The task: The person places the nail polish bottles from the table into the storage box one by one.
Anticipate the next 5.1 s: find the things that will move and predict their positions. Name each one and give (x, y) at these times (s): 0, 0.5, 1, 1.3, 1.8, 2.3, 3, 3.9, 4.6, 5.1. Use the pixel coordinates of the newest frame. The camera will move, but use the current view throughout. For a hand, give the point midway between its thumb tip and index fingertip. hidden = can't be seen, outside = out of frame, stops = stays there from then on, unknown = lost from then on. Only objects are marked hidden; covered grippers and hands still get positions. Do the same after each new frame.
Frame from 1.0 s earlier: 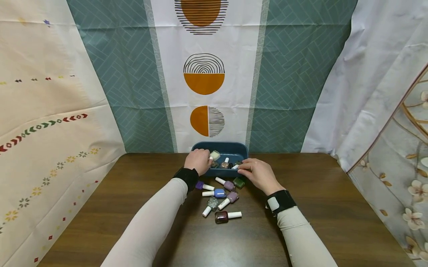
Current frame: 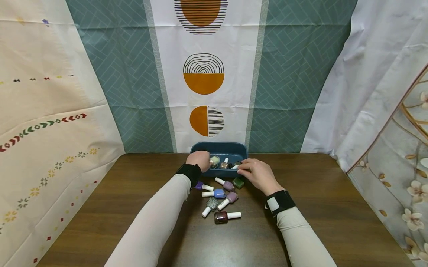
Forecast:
left hand: (208, 165) (206, 165) (208, 156) (209, 154) (209, 155) (213, 161) (218, 169) (219, 187) (215, 202) (212, 207)

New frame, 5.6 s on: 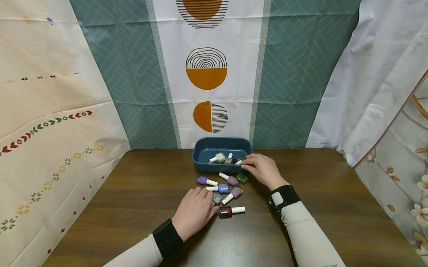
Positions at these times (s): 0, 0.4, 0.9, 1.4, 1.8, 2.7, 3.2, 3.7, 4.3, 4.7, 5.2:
silver glitter nail polish bottle: (217, 199) (217, 199) (216, 199) (216, 200) (216, 200) (216, 191) (219, 176) (218, 165) (221, 157) (224, 155) (225, 155)
left hand: (213, 205) (210, 205) (209, 206) (208, 206) (207, 206) (208, 196) (210, 181) (209, 170) (213, 161) (215, 159) (217, 158)

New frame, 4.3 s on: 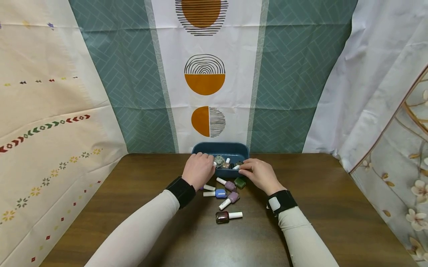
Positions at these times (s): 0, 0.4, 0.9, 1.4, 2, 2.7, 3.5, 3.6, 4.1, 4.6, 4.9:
left hand: (210, 165) (213, 163) (215, 163) (216, 163) (217, 165) (216, 165) (214, 160) (214, 158) (216, 158) (217, 167) (219, 173)

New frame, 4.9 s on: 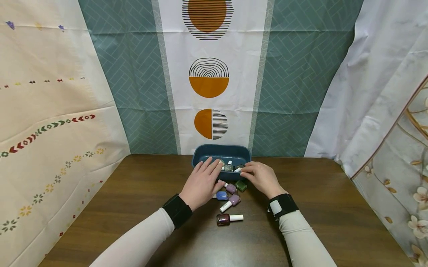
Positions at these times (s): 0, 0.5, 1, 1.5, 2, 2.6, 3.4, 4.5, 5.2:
dark red nail polish bottle: (227, 220) (227, 220) (227, 220) (227, 220) (227, 220) (228, 218) (228, 218) (226, 209) (220, 180)
left hand: (221, 174) (223, 183) (225, 195) (226, 207) (225, 217) (224, 220) (223, 221) (221, 211) (215, 184)

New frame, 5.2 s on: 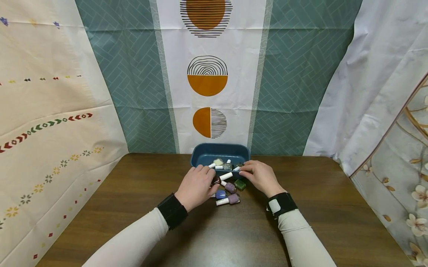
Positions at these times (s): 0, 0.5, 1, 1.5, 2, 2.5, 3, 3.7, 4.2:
dark red nail polish bottle: (219, 179) (213, 164) (210, 158) (208, 158) (208, 162) (207, 164) stops
left hand: (213, 183) (209, 167) (204, 161) (203, 161) (203, 166) (201, 164) (203, 160) (206, 163) (212, 179)

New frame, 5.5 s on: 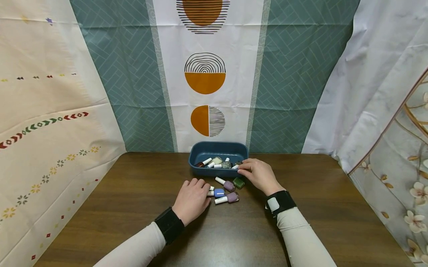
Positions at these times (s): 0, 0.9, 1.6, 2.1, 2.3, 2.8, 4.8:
blue nail polish bottle: (217, 193) (217, 194) (217, 194) (218, 190) (217, 188) (215, 176) (208, 155)
left hand: (208, 195) (207, 198) (209, 196) (208, 193) (207, 191) (205, 181) (200, 159)

